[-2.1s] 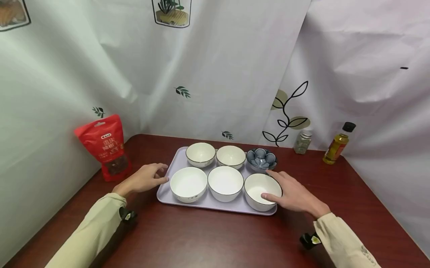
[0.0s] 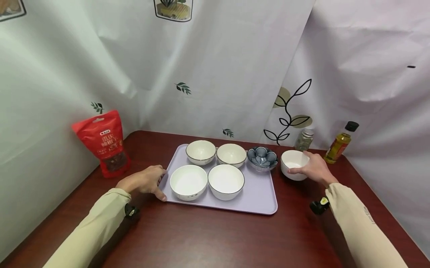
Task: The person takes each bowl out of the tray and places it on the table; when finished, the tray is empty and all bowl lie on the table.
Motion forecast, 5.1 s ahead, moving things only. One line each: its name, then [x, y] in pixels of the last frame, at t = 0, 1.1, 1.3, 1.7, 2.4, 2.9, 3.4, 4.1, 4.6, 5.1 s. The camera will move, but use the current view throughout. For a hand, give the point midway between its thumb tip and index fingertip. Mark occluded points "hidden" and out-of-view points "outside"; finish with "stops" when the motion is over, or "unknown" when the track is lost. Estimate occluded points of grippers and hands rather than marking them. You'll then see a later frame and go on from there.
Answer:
white bowl with dark rim: [295, 165] [290, 157] [289, 156] [289, 155] [293, 153] stops
blue flower-shaped bowl: [262, 159] [262, 159] [262, 159] [262, 159] [262, 159] [262, 158] [261, 157] [263, 159] [289, 166] [319, 168]
right hand: [294, 164] [289, 157] [288, 156] [291, 152] [274, 163] [262, 158] [261, 158] [264, 160] [290, 167] [320, 169]

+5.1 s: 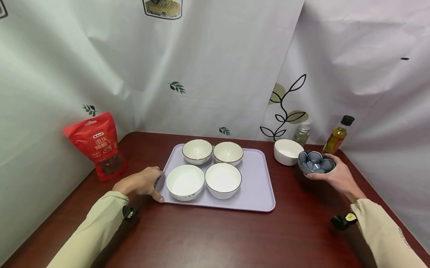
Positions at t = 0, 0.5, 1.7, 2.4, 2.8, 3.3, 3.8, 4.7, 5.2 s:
blue flower-shaped bowl: [316, 164] [323, 160] [320, 155] stops
white bowl with dark rim: [223, 180] [223, 180] [223, 180] [223, 180] [223, 180] [223, 180] [223, 180] [249, 182] [279, 176]
right hand: [317, 165] [325, 160] [323, 153] [289, 153] [251, 173] [226, 180] [220, 182] [250, 181] [281, 175]

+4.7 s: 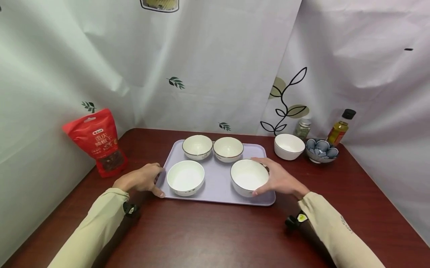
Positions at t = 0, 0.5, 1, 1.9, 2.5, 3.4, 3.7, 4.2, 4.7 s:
white bowl with dark rim: [249, 177] [279, 172] [294, 169] stops
right hand: [250, 177] [281, 170] [296, 168] [298, 160] [244, 148] [227, 149] [226, 149] [226, 151] [232, 152]

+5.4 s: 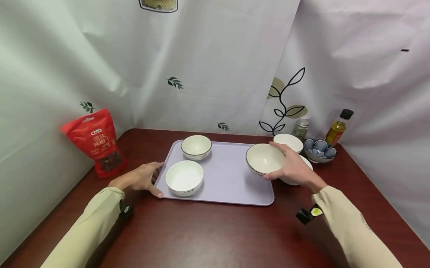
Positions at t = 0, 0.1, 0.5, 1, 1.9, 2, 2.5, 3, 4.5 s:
cream bowl with brown rim: [265, 160] [272, 162] [304, 164] [339, 169] [333, 176] stops
right hand: [265, 159] [272, 161] [304, 163] [341, 167] [337, 175] [337, 175] [335, 173] [334, 173] [232, 178]

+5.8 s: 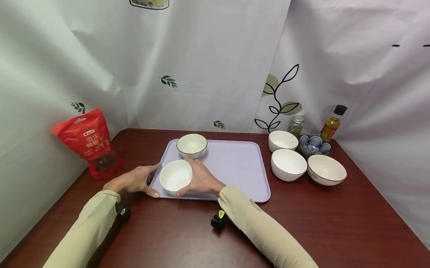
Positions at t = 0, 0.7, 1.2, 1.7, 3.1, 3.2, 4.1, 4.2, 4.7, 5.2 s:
shallow white patterned bowl: [176, 177] [206, 184] [253, 181] [287, 191] [292, 195] [297, 195] stops
right hand: [174, 180] [204, 184] [254, 181] [289, 191] [301, 194] [303, 193] [227, 154] [219, 151] [196, 149] [188, 145]

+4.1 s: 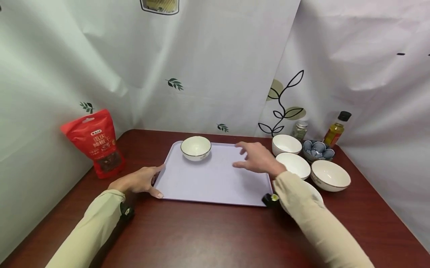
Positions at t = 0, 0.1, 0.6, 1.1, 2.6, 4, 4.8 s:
cream bowl with brown rim: [196, 148] [196, 148] [196, 148] [194, 148] [244, 144] [337, 181] [356, 210]
right hand: [231, 157] [223, 154] [200, 151] [192, 147] [244, 143] [340, 181] [360, 208]

